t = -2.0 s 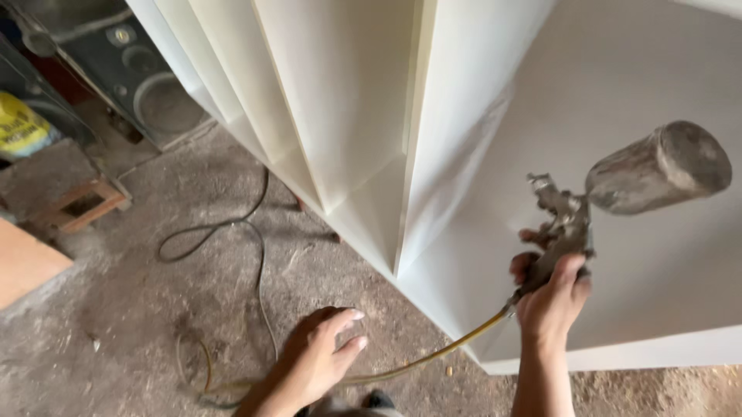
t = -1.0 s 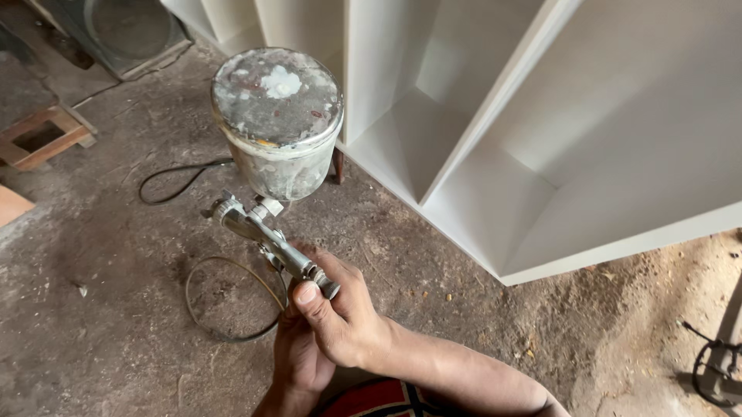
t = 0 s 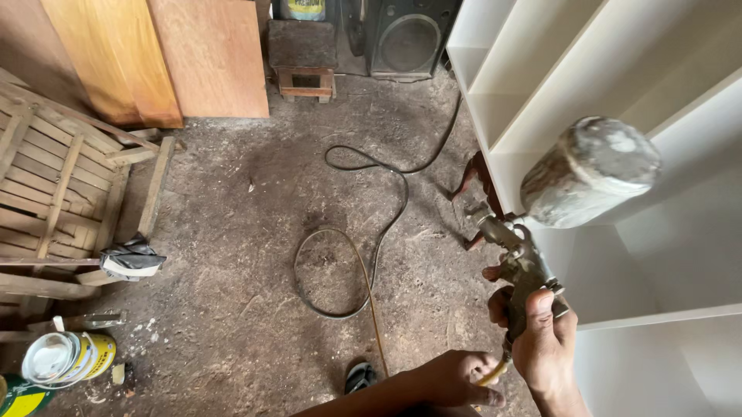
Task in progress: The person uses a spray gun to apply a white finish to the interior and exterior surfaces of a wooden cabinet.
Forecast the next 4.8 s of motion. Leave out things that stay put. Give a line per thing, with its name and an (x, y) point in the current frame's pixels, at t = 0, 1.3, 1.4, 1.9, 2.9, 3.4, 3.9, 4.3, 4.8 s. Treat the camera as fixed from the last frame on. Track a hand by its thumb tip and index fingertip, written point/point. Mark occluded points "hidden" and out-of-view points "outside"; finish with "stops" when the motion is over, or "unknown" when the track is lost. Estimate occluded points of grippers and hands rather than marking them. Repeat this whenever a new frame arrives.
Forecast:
metal spray gun with paint cup: (527, 229) outside outside (684, 277) outside outside outside outside (669, 270)
yellowish air hose: (487, 378) (558, 242) (568, 236) (543, 249) (646, 125) (659, 141) (664, 114) (633, 136) (580, 225)
left hand: (502, 404)/(497, 377) (528, 232)/(531, 225) (541, 228)/(552, 217) (528, 242)/(552, 229) (623, 122)/(627, 109) (647, 137)/(646, 126) (648, 111)/(647, 97) (621, 131)/(621, 120) (572, 214)/(569, 205)
right hand: (546, 298)/(513, 271) outside outside (685, 281)/(654, 281) outside outside outside outside (672, 277)/(636, 277)

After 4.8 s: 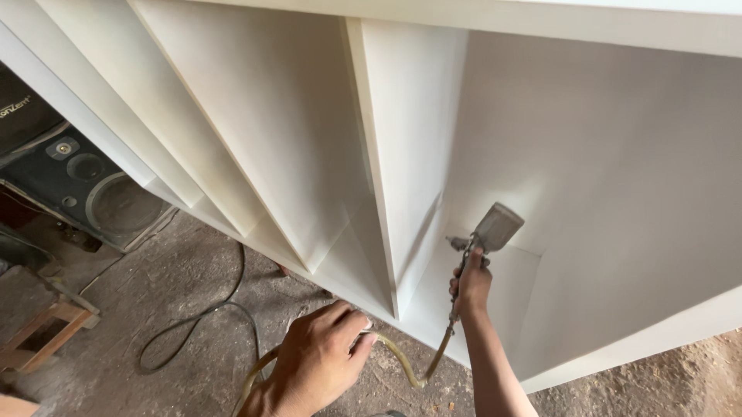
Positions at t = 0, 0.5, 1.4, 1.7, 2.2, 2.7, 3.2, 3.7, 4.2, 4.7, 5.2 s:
metal spray gun with paint cup: (475, 242) (568, 230) (514, 369) (506, 378) (465, 259) (410, 301) (401, 298) (441, 177) (403, 261) (401, 299) (439, 178)
yellowish air hose: (385, 341) outside outside outside outside outside outside outside (299, 410) (332, 402) outside
left hand: (371, 336)/(362, 329) outside/(283, 416) outside outside outside outside outside/(296, 415) outside (287, 391)/(269, 387) (325, 393)/(318, 384) outside
right hand: (481, 247)/(464, 265) (597, 277)/(530, 270) (522, 386)/(496, 397) outside/(475, 414) (480, 309)/(435, 299) (416, 312)/(401, 328) (404, 305)/(393, 322) (476, 211)/(410, 209) (416, 277)/(392, 291) (403, 302)/(389, 319) (468, 210)/(411, 212)

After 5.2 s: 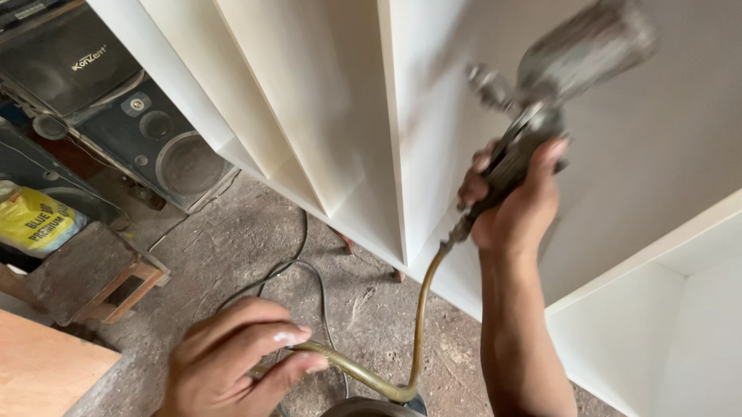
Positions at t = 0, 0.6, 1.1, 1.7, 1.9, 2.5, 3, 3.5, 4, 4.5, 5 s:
metal spray gun with paint cup: (537, 112) (471, 200) (458, 250) (500, 125) (541, 74) (483, 146) (450, 208) (423, 256) (446, 275) (505, 196) (504, 178)
yellowish air hose: (339, 360) (370, 357) (384, 368) (415, 357) (416, 353) (425, 366) (419, 375) (420, 384) (393, 380) (369, 333) (386, 314)
left hand: (320, 362)/(302, 345) (354, 349)/(336, 339) (373, 356)/(359, 349) (396, 353)/(381, 346) (395, 351)/(378, 345) (408, 358)/(392, 352) (408, 362)/(392, 357) (404, 374)/(400, 367) (382, 379)/(373, 363) (353, 325)/(346, 306) (367, 303)/(361, 290)
right hand: (570, 145)/(497, 152) (488, 221)/(453, 235) (457, 277)/(449, 289) (499, 194)/(519, 186) (537, 169)/(550, 150) (479, 198)/(505, 195) (449, 246)/(465, 249) (424, 284)/(437, 283) (446, 291)/(441, 307) (513, 209)/(482, 224) (512, 196)/(481, 214)

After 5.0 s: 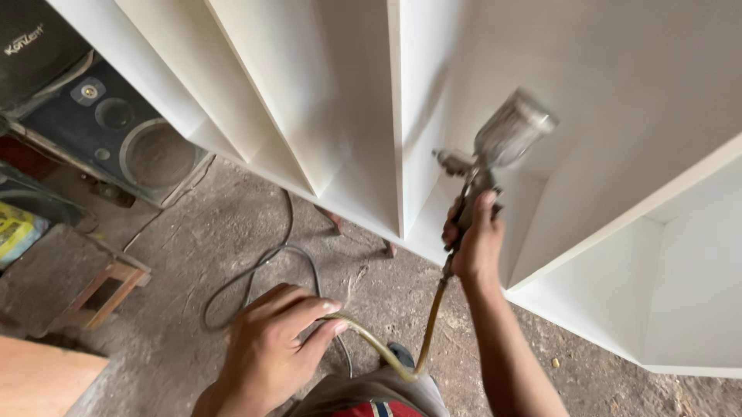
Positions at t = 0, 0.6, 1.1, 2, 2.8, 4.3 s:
metal spray gun with paint cup: (481, 171) (452, 234) (489, 164) (502, 90) (452, 221) (519, 170)
yellowish air hose: (362, 332) (392, 322) (384, 298) (377, 331) (336, 286) (398, 316)
left hand: (340, 321)/(334, 307) (379, 313)/(372, 306) (364, 289)/(360, 271) (367, 290)/(362, 292) (500, 318)/(519, 272) (395, 251)/(388, 252)
right hand: (490, 191)/(459, 211) (452, 239)/(438, 256) (511, 183)/(467, 194) (530, 154)/(465, 146) (482, 296)/(481, 253) (543, 244)/(520, 235)

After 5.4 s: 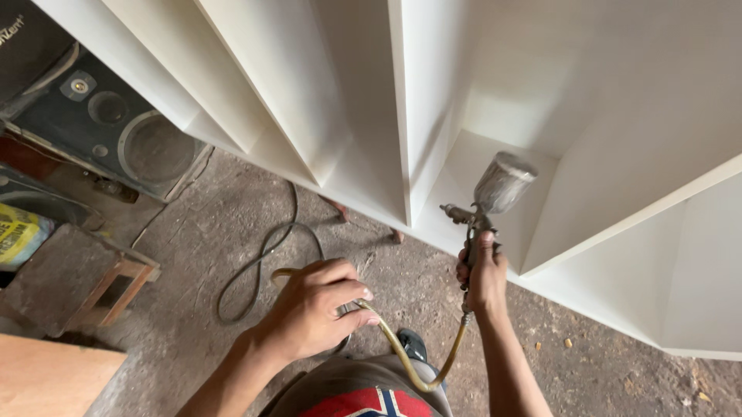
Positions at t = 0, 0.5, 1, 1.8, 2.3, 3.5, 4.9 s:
metal spray gun with paint cup: (481, 218) (632, 48) (454, 226) (484, 142) (473, 197) outside (580, 58)
yellowish air hose: (385, 328) (326, 295) (415, 326) (419, 259) (415, 272) (409, 179) (448, 213)
left hand: (372, 320)/(366, 301) (299, 287)/(288, 267) (402, 315)/(386, 312) (408, 271)/(405, 262) (404, 267)/(400, 260) (380, 180)/(374, 164) (419, 209)/(413, 198)
right hand: (491, 232)/(469, 251) (653, 130)/(554, 123) (456, 239)/(456, 254) (476, 152)/(479, 166) (477, 204)/(467, 219) outside (580, 66)/(551, 101)

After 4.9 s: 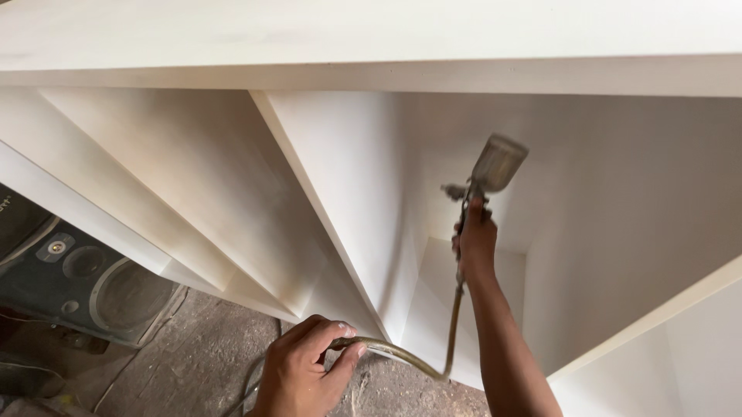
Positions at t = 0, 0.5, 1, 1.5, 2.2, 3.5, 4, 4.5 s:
metal spray gun with paint cup: (477, 190) (505, 110) (467, 106) (488, 135) (477, 118) (466, 118) (450, 115) (459, 119)
yellowish air hose: (383, 346) (362, 338) (344, 341) (362, 369) (365, 345) (371, 330) (373, 334) (382, 339)
left hand: (358, 347)/(352, 337) (332, 343)/(327, 333) (309, 355)/(298, 341) (334, 367)/(321, 350) (334, 352)/(322, 337) (353, 347)/(343, 335) (352, 349)/(343, 339) (360, 353)/(352, 342)
right hand: (478, 197)/(465, 222) (529, 115)/(477, 127) (502, 73)/(475, 85) (527, 165)/(453, 174) (517, 87)/(475, 101) (512, 73)/(493, 88) (489, 71)/(473, 82) (495, 78)/(477, 91)

